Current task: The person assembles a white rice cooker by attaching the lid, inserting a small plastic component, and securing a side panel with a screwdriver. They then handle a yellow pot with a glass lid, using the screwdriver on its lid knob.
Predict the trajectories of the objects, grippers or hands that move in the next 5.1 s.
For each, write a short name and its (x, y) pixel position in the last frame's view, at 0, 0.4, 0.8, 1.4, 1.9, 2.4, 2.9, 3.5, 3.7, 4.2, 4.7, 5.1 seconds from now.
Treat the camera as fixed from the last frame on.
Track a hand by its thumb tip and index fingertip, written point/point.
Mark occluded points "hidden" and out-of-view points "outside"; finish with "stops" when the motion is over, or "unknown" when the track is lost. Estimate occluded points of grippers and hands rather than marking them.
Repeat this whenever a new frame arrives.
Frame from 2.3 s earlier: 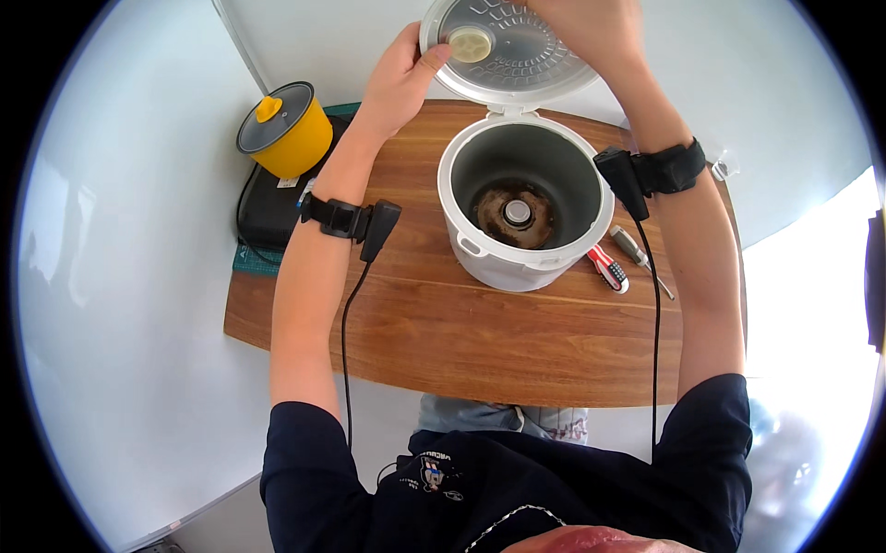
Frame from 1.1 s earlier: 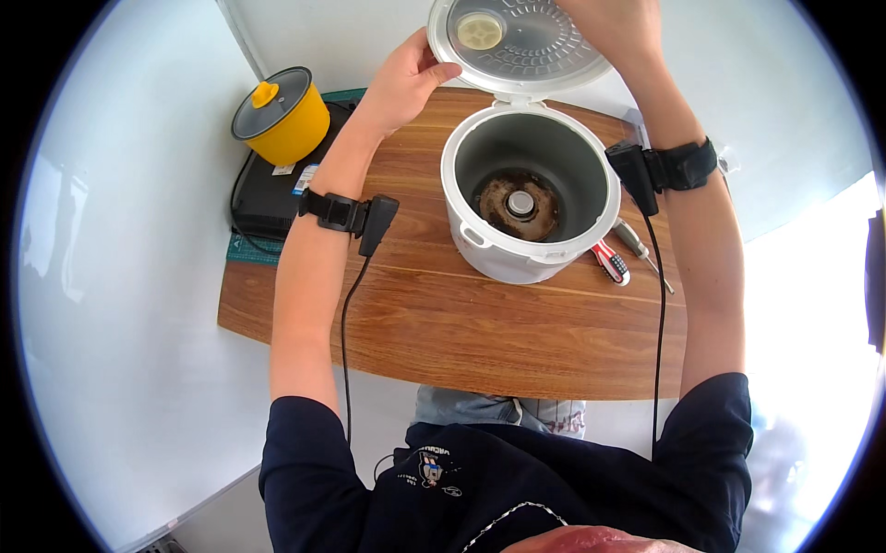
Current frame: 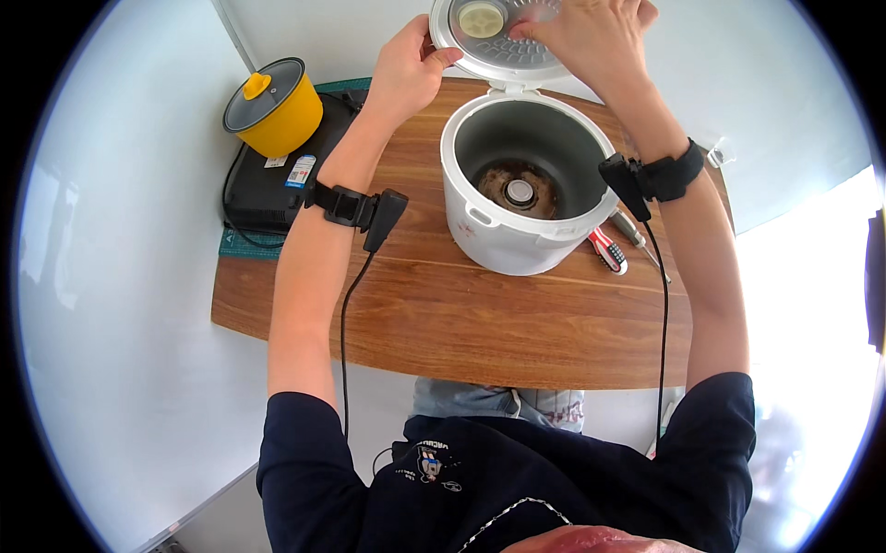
white rice cooker: (526, 169) (520, 175) (518, 177) (517, 178) (521, 182) (521, 182) (520, 181) (515, 178) (511, 178) (510, 182) (519, 182) (529, 197)
left hand: (459, 51)/(453, 32) (463, 50)/(454, 18) (478, 44)/(464, 14) (482, 43)/(465, 15) (483, 41)/(462, 17) (440, 33)/(443, 12) (434, 22)/(443, 3) (437, 39)/(435, 11) (436, 40)/(436, 14) (445, 55)/(434, 12) (446, 77)/(443, 41) (443, 151)/(453, 77)
right hand: (535, 22)/outside (540, 24)/outside (539, 20)/outside (543, 29)/outside (601, 21)/outside (610, 29)/(604, 21) (612, 29)/(608, 18) (522, 1)/outside outside outside (589, 39)/(602, 1) (607, 221)/(600, 101)

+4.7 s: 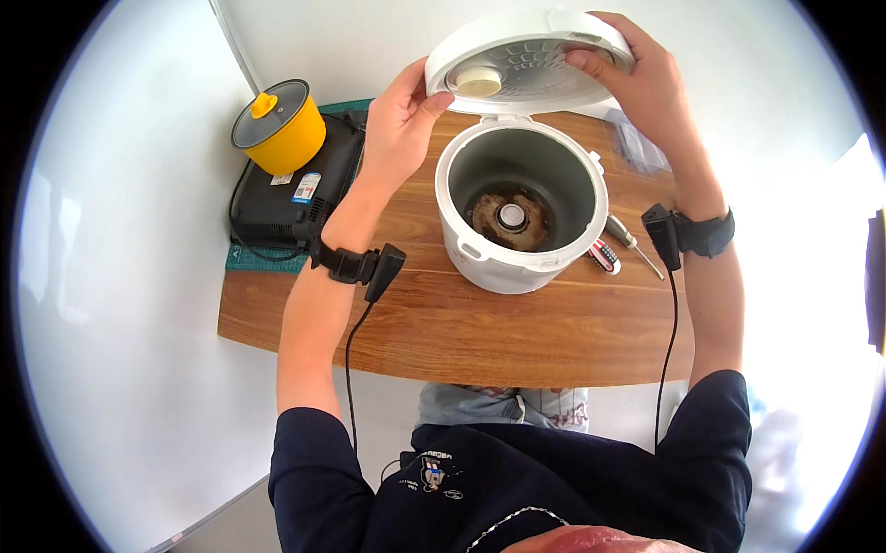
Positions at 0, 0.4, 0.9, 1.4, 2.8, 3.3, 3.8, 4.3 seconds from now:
white rice cooker: (519, 187) (531, 196) (526, 200) (520, 199) (530, 174) (520, 173) (470, 147) (494, 124)
left hand: (451, 94)/(447, 62) (454, 157)/(460, 93) (458, 221)/(457, 122) (427, 205)/(441, 128) (473, 199)/(445, 146) (419, 165)/(429, 149) (385, 169)/(395, 147) (475, 178)/(418, 143)
right hand: (576, 57)/(585, 22) (600, 211)/(588, 110) (569, 267)/(567, 184) (568, 278)/(562, 195) (610, 183)/(595, 169) (587, 215)/(594, 191) (545, 184)/(559, 152) (588, 146)/(595, 122)

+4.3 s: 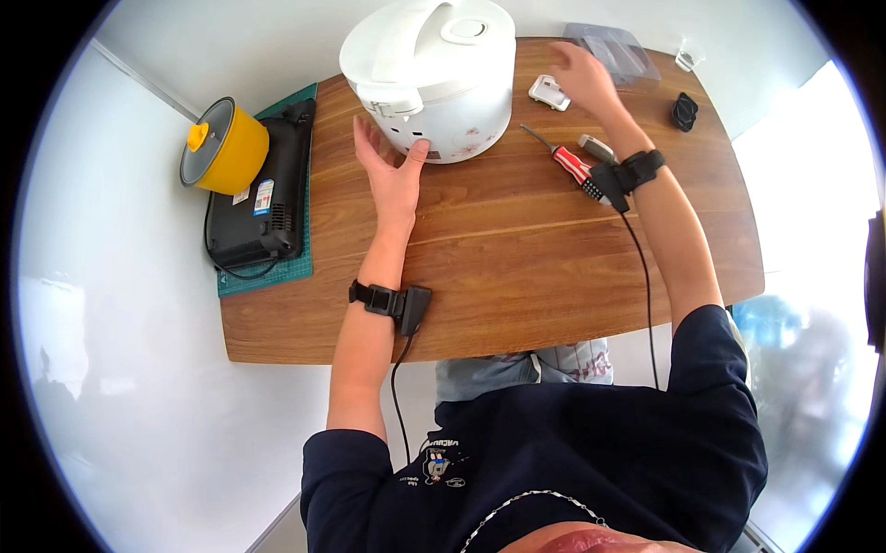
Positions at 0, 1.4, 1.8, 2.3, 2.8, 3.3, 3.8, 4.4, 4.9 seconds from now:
white rice cooker: (432, 76) (492, 59) (635, 25) (450, 65) (431, 74) (431, 84) (435, 86) (432, 77) (424, 80)
white plastic hinge cover: (550, 93) hidden hidden hidden hidden hidden (515, 207) stops
clear plastic tray: (616, 54) (616, 54) (616, 54) (616, 54) (616, 54) (616, 54) (616, 54) (613, 64) (600, 91)
small plastic bag: hidden hidden hidden hidden hidden hidden hidden (607, 62) (591, 98)
left hand: (425, 140)/(360, 121) (412, 85)/(408, 64) (604, 63)/(523, 17) (351, 74)/(362, 53) (350, 105)/(364, 86) (353, 110)/(367, 95) (357, 106)/(371, 92) (356, 109)/(367, 99) (354, 114)/(355, 104)
right hand: (551, 72)/(552, 44) (581, 33)/(555, 26) (666, 15)/outside (561, 32)/(539, 21) (520, 51)/(516, 54) (584, 47)/(571, 40) (527, 223)/(505, 184) (624, 99)/(611, 82) (602, 109)/(589, 100)

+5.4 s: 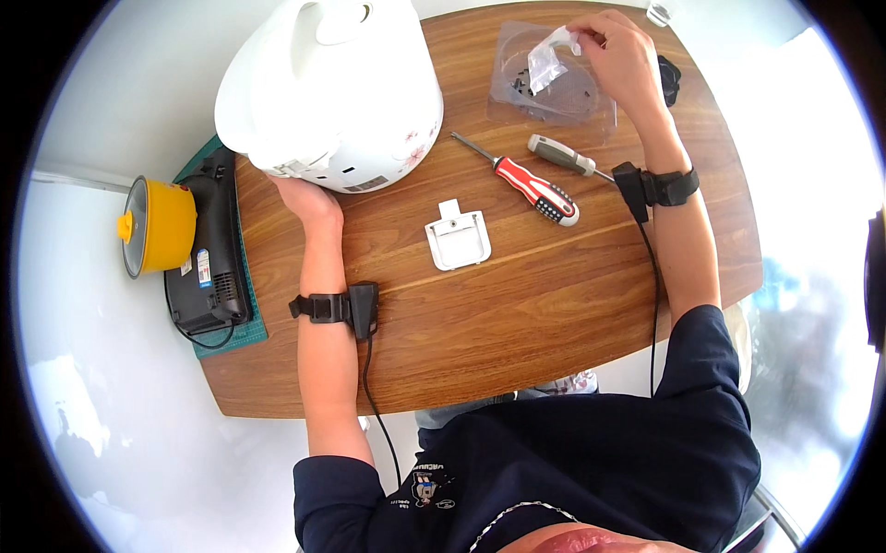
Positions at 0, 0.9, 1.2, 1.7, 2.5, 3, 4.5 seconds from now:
white rice cooker: (335, 95) (333, 96) (333, 94) (335, 95) (334, 96) (353, 107) (297, 154)
white plastic hinge cover: (457, 239) (457, 239) (457, 239) (457, 239) (457, 239) (457, 239) (327, 201)
clear plastic tray: (552, 80) (552, 80) (552, 80) (552, 80) (553, 28) (542, 35) (542, 35)
small plastic bag: (550, 61) (515, 54) (524, 61) (532, 81) (550, 31) stops
left hand: (267, 158)/(271, 142) (264, 159)/(270, 141) (265, 158)/(270, 141) (266, 157)/(269, 139) (265, 159)/(268, 138) (270, 152)/(282, 126) (348, 182)/(330, 189)
right hand: (581, 33)/(579, 22) (575, 65)/(570, 55) (575, 76)/(569, 72) (569, 73)/(535, 66) (604, 71)/(585, 60) (531, 64)/(513, 67) (430, 165)/(425, 158)

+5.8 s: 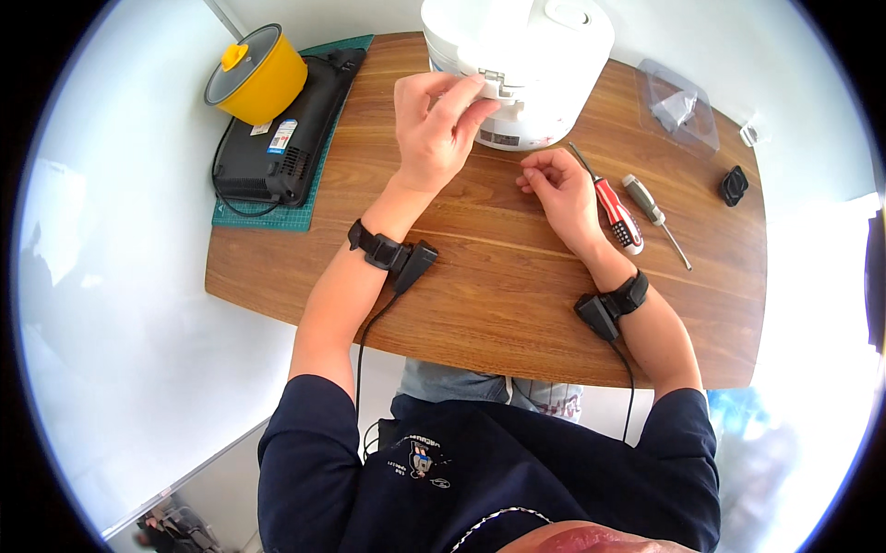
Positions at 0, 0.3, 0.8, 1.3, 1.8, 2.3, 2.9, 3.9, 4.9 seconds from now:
white plastic hinge cover: (496, 94) (501, 97) (505, 100) (525, 85) (527, 86) (527, 87) (530, 81) (532, 77) hidden
left hand: (494, 104)/(485, 77) (496, 101)/(490, 72) (503, 99)/(483, 17) (532, 93)/(506, 19) (533, 92)/(508, 18) (540, 90)/(507, 30) (544, 88)/(504, 34) (541, 82)/(502, 28) (583, 102)/(574, 101)
right hand: (527, 170)/(525, 168) (527, 172)/(525, 168) (528, 174)/(524, 169) (627, 63)/(619, 39) (645, 54)/(636, 39) (567, 46)/(569, 41) (573, 45)/(571, 43) (632, 32)/(584, 16) (617, 185)/(628, 176)

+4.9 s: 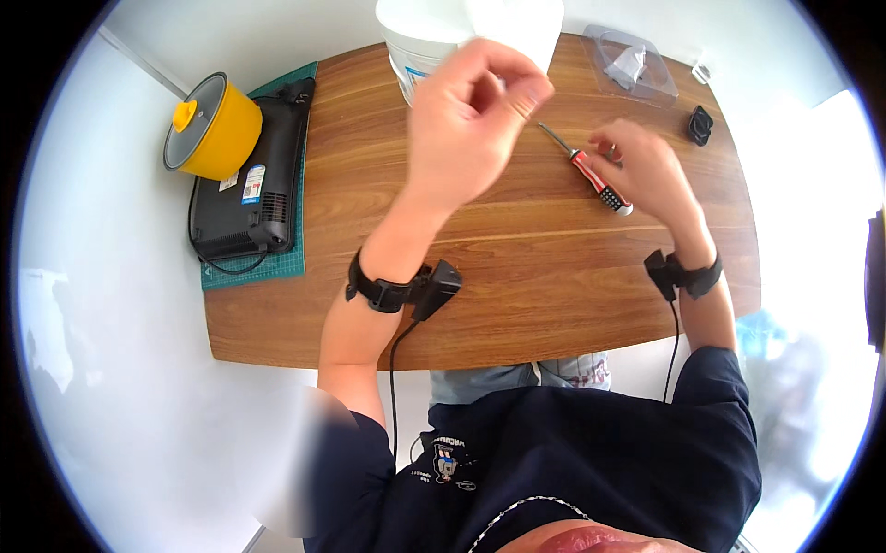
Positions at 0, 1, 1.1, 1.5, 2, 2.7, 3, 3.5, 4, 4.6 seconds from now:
stars-and-stripes screwdriver: (594, 177) (544, 178) (542, 178) (542, 180) (546, 174) (541, 207) (539, 197) (536, 190) (530, 185) (548, 182)
small screw: hidden (468, 144) (467, 146) (463, 147) (463, 144) (498, 102) (493, 90) (498, 84) (488, 80) hidden
left hand: (549, 91)/(540, 91) (461, 143)/(468, 141) (461, 145)/(469, 142) (458, 145)/(464, 142) (459, 144)/(463, 140) (492, 108)/(510, 110) (485, 95)/(501, 96) (490, 90)/(507, 92) (481, 87)/(516, 96) (448, 53)/(437, 14)
right hand: (591, 156)/(599, 145) (556, 194)/(540, 173) (556, 195)/(539, 175) (554, 195)/(537, 175) (556, 186)/(548, 157) (538, 256)/(533, 225) (534, 247)/(530, 218) (525, 244)/(525, 216) (522, 232)/(525, 197) (547, 215)/(555, 182)

